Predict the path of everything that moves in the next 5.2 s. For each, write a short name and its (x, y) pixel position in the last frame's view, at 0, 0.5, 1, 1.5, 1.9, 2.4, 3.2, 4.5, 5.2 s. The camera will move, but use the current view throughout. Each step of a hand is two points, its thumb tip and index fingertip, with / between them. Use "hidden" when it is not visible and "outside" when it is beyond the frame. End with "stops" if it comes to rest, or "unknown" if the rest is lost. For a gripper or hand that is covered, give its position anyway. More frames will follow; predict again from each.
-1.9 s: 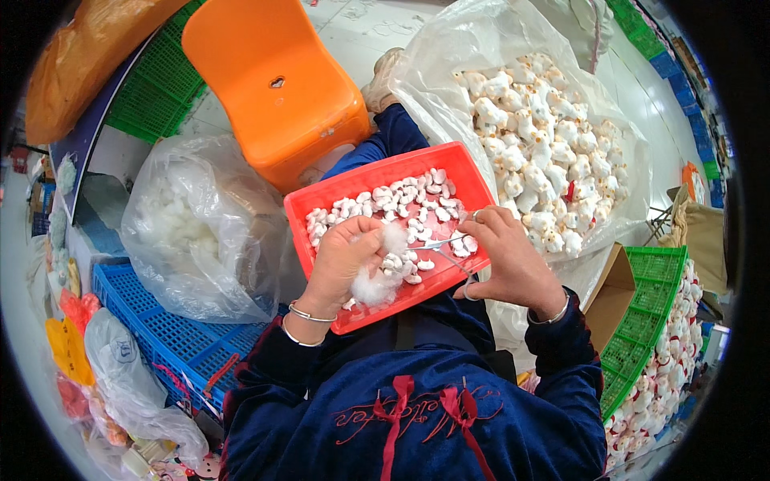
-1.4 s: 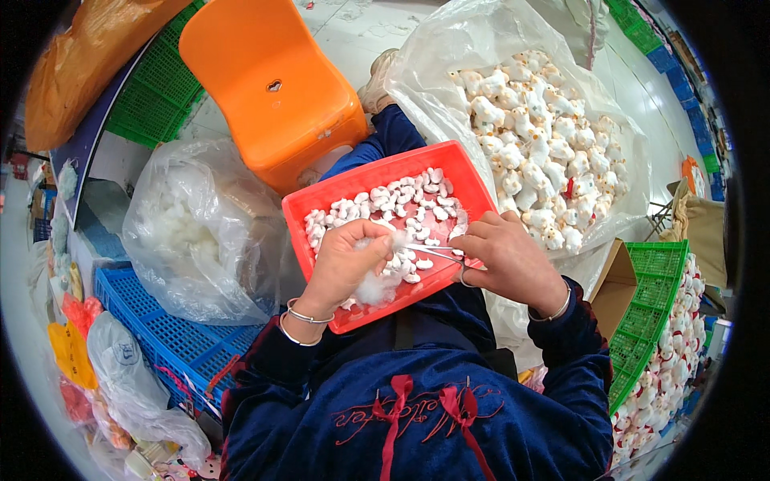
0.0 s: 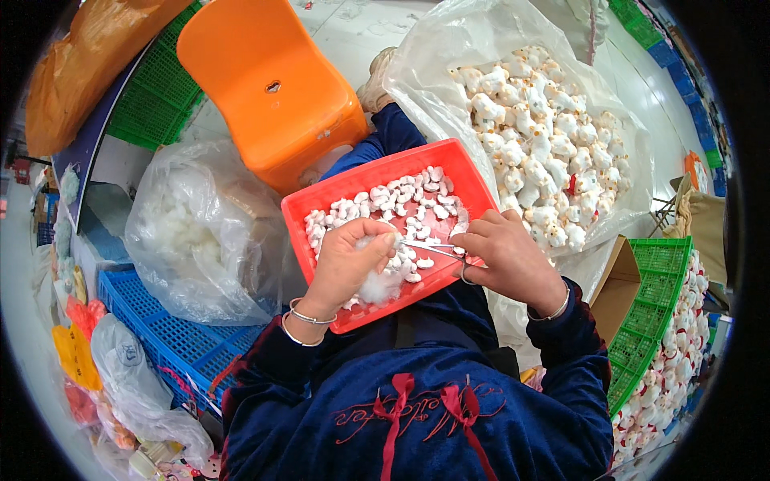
metal forceps: (438, 249) (435, 245) (413, 267) (415, 245) (416, 242) (408, 246) (434, 247) (432, 281) (455, 204)
wad of white fiber stuffing: (379, 284) (378, 284) (370, 250) (377, 266) (376, 265) (380, 272) (370, 278) (374, 269) (398, 277)
small white plush piece: (392, 239) (391, 232) (388, 218) (381, 213) (375, 212) (380, 215) (382, 232) (373, 217) (426, 236)
left hand: (390, 234)/(393, 234) (383, 230)/(390, 225) (388, 232)/(388, 222) (380, 225)/(381, 212) (377, 226)/(379, 214) (383, 232)/(383, 223) (381, 235)/(387, 225) (379, 222)/(394, 211) (418, 247)/(424, 233)
right hand: (468, 275)/(457, 241) (462, 276)/(453, 239) (408, 308)/(418, 306) (429, 285)/(435, 254) (433, 283)/(440, 247) (419, 289)/(423, 270) (459, 276)/(453, 240) (438, 316)/(444, 302) (430, 241)/(430, 239)

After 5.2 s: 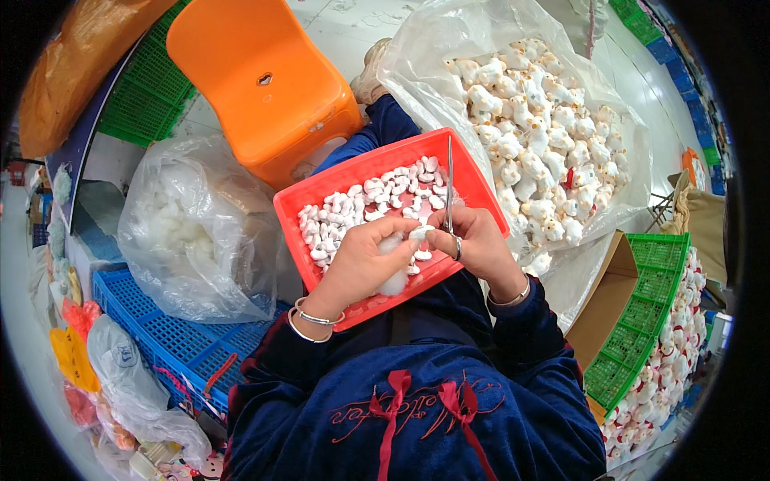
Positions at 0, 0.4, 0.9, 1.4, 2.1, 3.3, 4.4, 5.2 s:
metal forceps: (450, 198) (442, 214) (394, 283) (402, 264) (406, 266) (440, 253) (433, 244) (434, 249)
wad of white fiber stuffing: (392, 274) (382, 269) (363, 252) (349, 246) (349, 252) (370, 277) (360, 263) (366, 273)
small white plush piece: (420, 232) (394, 213) (336, 188) (319, 183) (318, 182) (396, 243) (391, 224) (382, 225)
left hand: (412, 243)/(419, 228) (387, 219)/(396, 211) (327, 190)/(348, 177) (310, 188)/(325, 191) (308, 188)/(327, 183) (397, 244)/(405, 238) (382, 223)/(387, 225) (379, 232)/(386, 227)
right hand: (424, 237)/(424, 235) (425, 245)/(428, 232) (385, 305)/(388, 279) (426, 298)/(421, 259) (428, 300)/(421, 252) (468, 282)/(463, 255) (450, 274)/(447, 243) (447, 293)/(452, 232)

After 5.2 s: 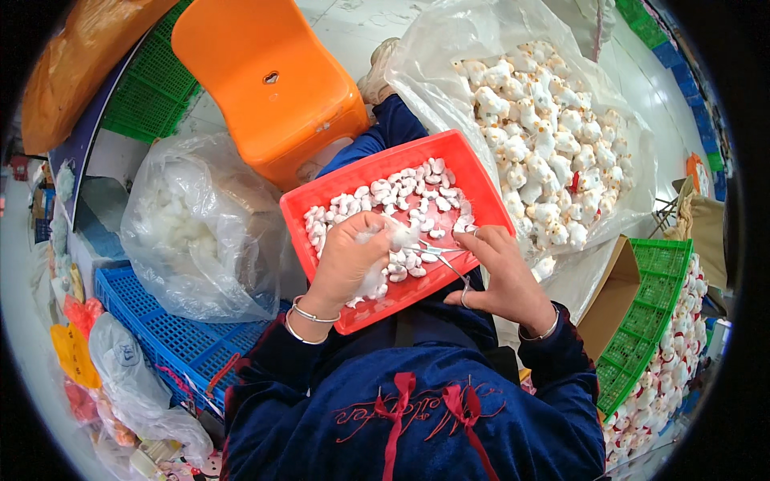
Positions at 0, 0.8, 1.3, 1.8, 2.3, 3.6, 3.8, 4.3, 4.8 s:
small white plush piece: (389, 228) (395, 248) (401, 248) (394, 238) (402, 237) (406, 248) (392, 239) stops
left hand: (386, 236)/(393, 231) (393, 255)/(396, 248) (401, 253)/(402, 252) (393, 242)/(392, 241) (398, 238)/(399, 237) (403, 249)/(405, 247) (388, 237)/(391, 235) (398, 248)/(402, 241) (398, 248)/(400, 237)
right hand: (452, 298)/(459, 237) (477, 291)/(472, 259) (470, 289)/(466, 254) (482, 288)/(479, 240) (482, 284)/(479, 249) (473, 291)/(466, 259) (482, 283)/(482, 236) (483, 285)/(480, 258) (476, 286)/(473, 245)

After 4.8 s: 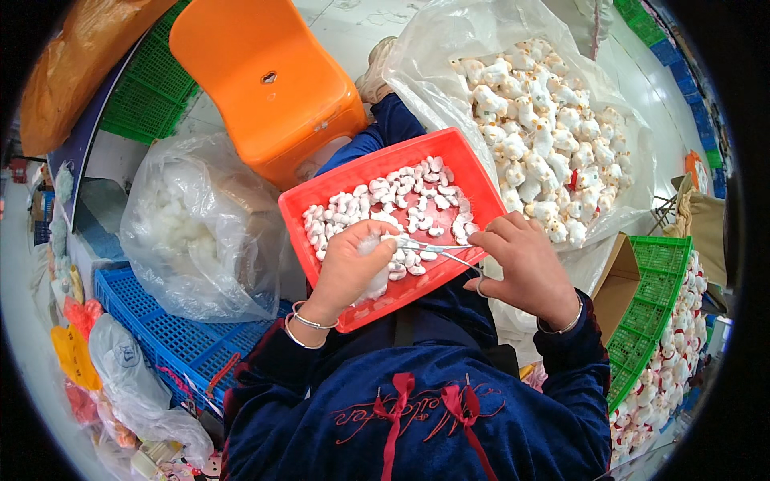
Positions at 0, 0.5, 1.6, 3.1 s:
metal forceps: (445, 250) (445, 251) (435, 212) (549, 261)
small white plush piece: (396, 239) (396, 238) (418, 252) hidden
red plastic tray: (392, 225) (392, 225) (392, 225) (417, 255)
left hand: (396, 246)/(398, 235) (394, 246)/(399, 236) (410, 260)/(415, 249) (434, 277)/(437, 268)
right hand: (475, 284)/(472, 242) (475, 285)/(472, 256) (417, 254)/(416, 243) (527, 288)/(532, 281)

